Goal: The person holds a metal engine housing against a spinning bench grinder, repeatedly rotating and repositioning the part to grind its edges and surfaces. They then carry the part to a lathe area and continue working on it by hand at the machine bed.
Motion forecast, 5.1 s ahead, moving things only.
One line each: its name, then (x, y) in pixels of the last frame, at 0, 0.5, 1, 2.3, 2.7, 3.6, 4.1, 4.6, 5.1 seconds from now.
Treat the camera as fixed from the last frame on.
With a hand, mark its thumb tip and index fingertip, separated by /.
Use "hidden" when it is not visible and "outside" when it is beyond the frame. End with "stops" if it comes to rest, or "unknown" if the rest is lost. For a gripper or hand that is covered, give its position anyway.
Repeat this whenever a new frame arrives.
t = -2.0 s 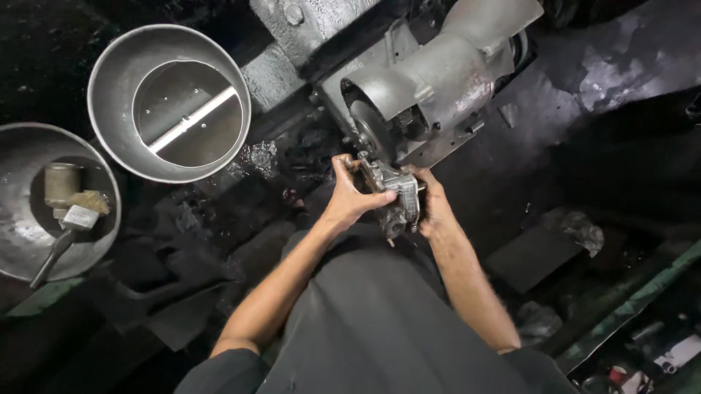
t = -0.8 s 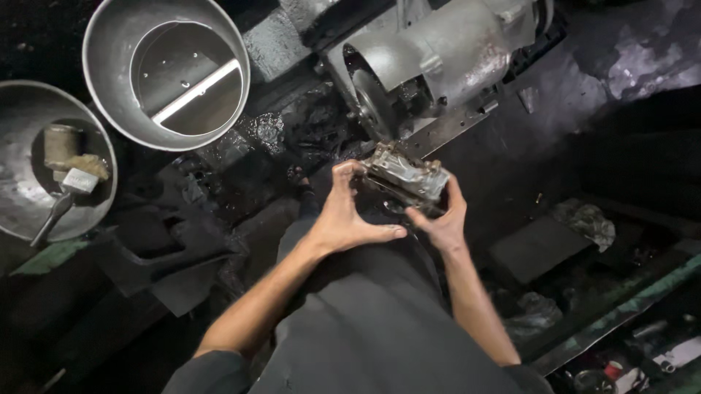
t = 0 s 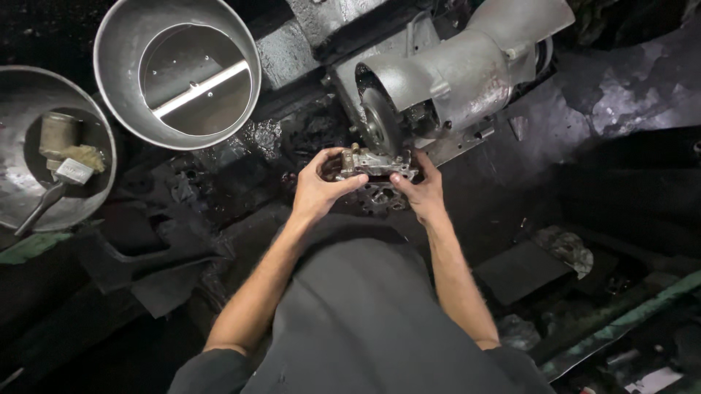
silver metal engine housing: (377, 175) (389, 178) (408, 175) (427, 197) (400, 185) (388, 186) (372, 180) (353, 174) (362, 179)
left hand: (361, 181)/(348, 154) (380, 178)/(363, 158) (394, 186)/(375, 159) (382, 215)/(395, 173) (364, 163)/(396, 174) (363, 171)/(382, 167) (355, 186)/(362, 164) (336, 163)/(347, 160) (344, 172)/(345, 154)
right hand: (390, 177)/(404, 150) (408, 173)/(416, 152) (427, 182)/(437, 152) (435, 216)/(472, 192) (378, 190)/(423, 169) (373, 199)/(408, 178) (364, 199)/(396, 171) (351, 183)/(381, 168) (367, 196)/(391, 174)

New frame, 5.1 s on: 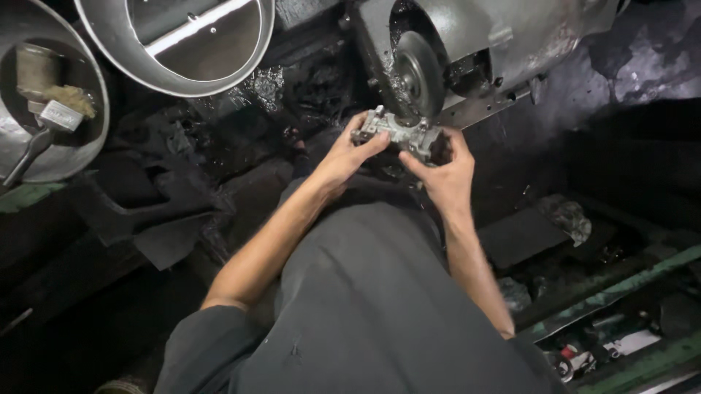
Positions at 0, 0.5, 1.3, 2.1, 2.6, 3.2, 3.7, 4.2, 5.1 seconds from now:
silver metal engine housing: (401, 140) (401, 144) (407, 146) (465, 175) (442, 146) (448, 136) (435, 175) (442, 137) (416, 150)
left hand: (387, 132)/(383, 110) (386, 147)/(366, 113) (391, 156)/(378, 140) (413, 189)/(423, 145) (415, 133)/(436, 136) (419, 133)/(437, 127) (403, 170)/(428, 137) (418, 130)/(415, 110) (400, 153)/(388, 113)
right hand: (405, 159)/(431, 135) (427, 143)/(429, 124) (422, 138)/(439, 124) (470, 210)/(524, 199) (422, 165)/(470, 167) (422, 158)/(466, 162) (464, 196)/(479, 164) (469, 141)/(463, 128) (449, 155)/(428, 129)

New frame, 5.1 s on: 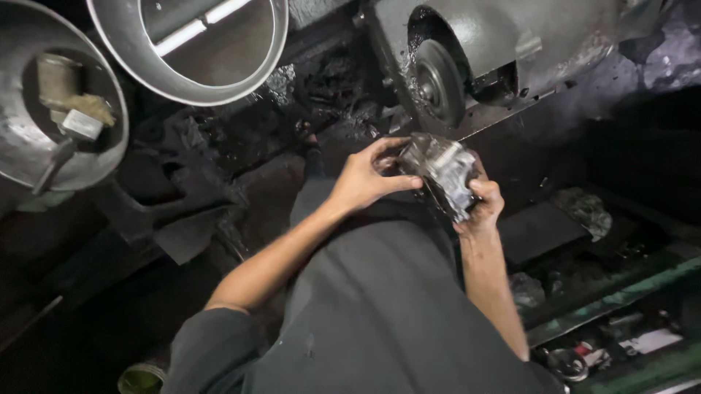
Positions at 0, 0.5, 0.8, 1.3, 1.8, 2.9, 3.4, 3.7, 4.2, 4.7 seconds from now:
silver metal engine housing: (438, 175) (440, 192) (421, 167) (416, 158) (433, 161) (446, 156) (429, 153) (425, 157) (434, 153) (440, 153)
left hand: (422, 181)/(408, 137) (421, 208)/(424, 154) (415, 177)/(404, 145) (408, 157)/(379, 128) (422, 154)/(409, 136) (414, 141)/(425, 125) (400, 138)/(415, 125) (402, 165)/(410, 133) (407, 135)/(420, 123) (412, 142)/(425, 126)
right hand: (472, 182)/(450, 151) (501, 198)/(473, 161) (439, 169)/(447, 148) (447, 140)/(434, 136) (462, 139)/(449, 135) (439, 156)/(479, 125) (424, 154)/(454, 132) (422, 175)/(452, 146) (430, 153)/(458, 129) (433, 156)/(471, 127)

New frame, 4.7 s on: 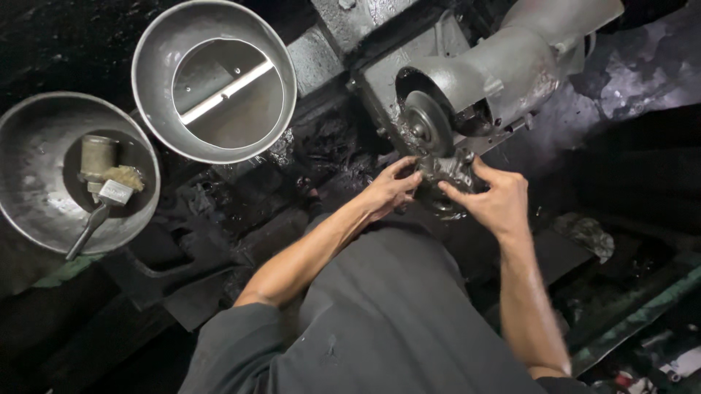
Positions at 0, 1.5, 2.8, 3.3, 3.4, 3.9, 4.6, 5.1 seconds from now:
silver metal engine housing: (446, 181) (438, 178) (464, 196) (455, 198) (453, 194) (450, 209) (456, 196) (457, 193)
left hand: (420, 175)/(427, 162) (428, 181)/(418, 154) (427, 172)/(451, 174) (424, 175)/(444, 174) (434, 187)/(439, 170) (436, 191)/(438, 181) (441, 184)/(443, 165) (451, 193)/(438, 164)
right hand: (441, 183)/(469, 156) (440, 195)/(462, 167) (458, 190)/(484, 180) (452, 194)/(471, 173) (456, 198)/(473, 178) (464, 195)/(475, 189) (459, 192)/(481, 186) (486, 187)/(480, 178)

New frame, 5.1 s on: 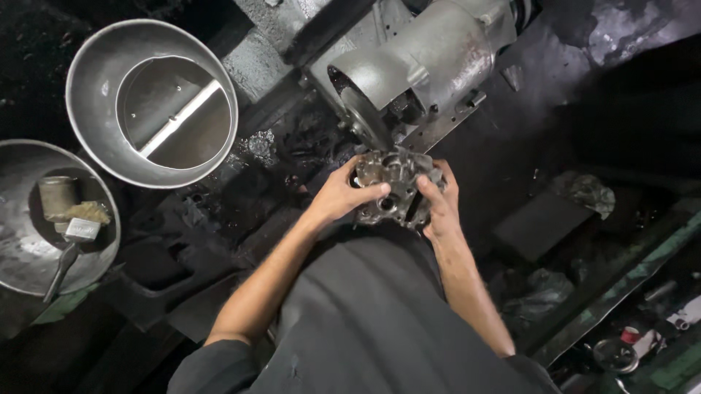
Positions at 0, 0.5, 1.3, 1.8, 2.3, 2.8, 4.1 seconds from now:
silver metal engine housing: (396, 188) (395, 188) (431, 194) (408, 184) (401, 174) (431, 177) (402, 179)
left hand: (385, 192)/(376, 160) (393, 176)/(373, 158) (415, 227)/(406, 170) (395, 183)/(386, 172) (386, 163)/(384, 158) (411, 196)/(401, 153) (384, 172)/(387, 154)
right hand: (423, 179)/(422, 167) (424, 166)/(413, 156) (477, 196)/(453, 163) (435, 164)/(414, 159) (428, 152)/(413, 148) (472, 183)/(455, 151) (433, 172)/(425, 159)

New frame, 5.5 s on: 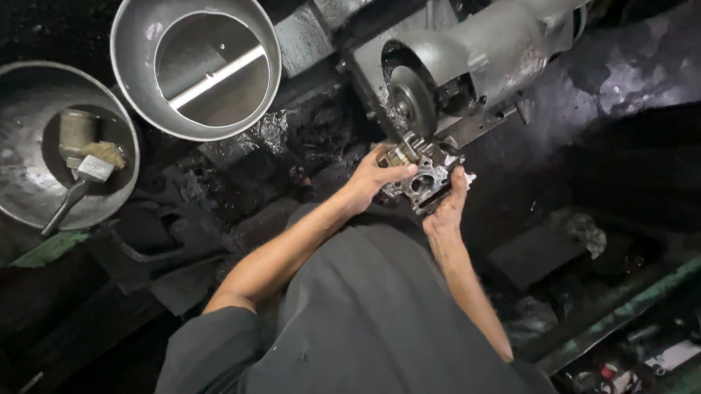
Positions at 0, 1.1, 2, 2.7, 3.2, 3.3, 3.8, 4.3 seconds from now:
silver metal engine housing: (423, 175) (433, 169) (435, 170) (432, 162) (449, 157) (446, 157) (432, 158) (444, 152)
left hand: (415, 171)/(411, 152) (424, 166)/(408, 159) (407, 185)/(400, 145) (422, 145)/(419, 133) (428, 158)/(426, 124) (427, 159)/(426, 125) (415, 149)/(414, 127) (422, 154)/(425, 126)
right hand: (464, 170)/(441, 155) (469, 145)/(447, 141) (452, 175)/(463, 159) (438, 156)/(459, 149) (445, 164)/(482, 148) (442, 165)/(480, 148) (429, 155)/(462, 143) (440, 159)/(479, 142)

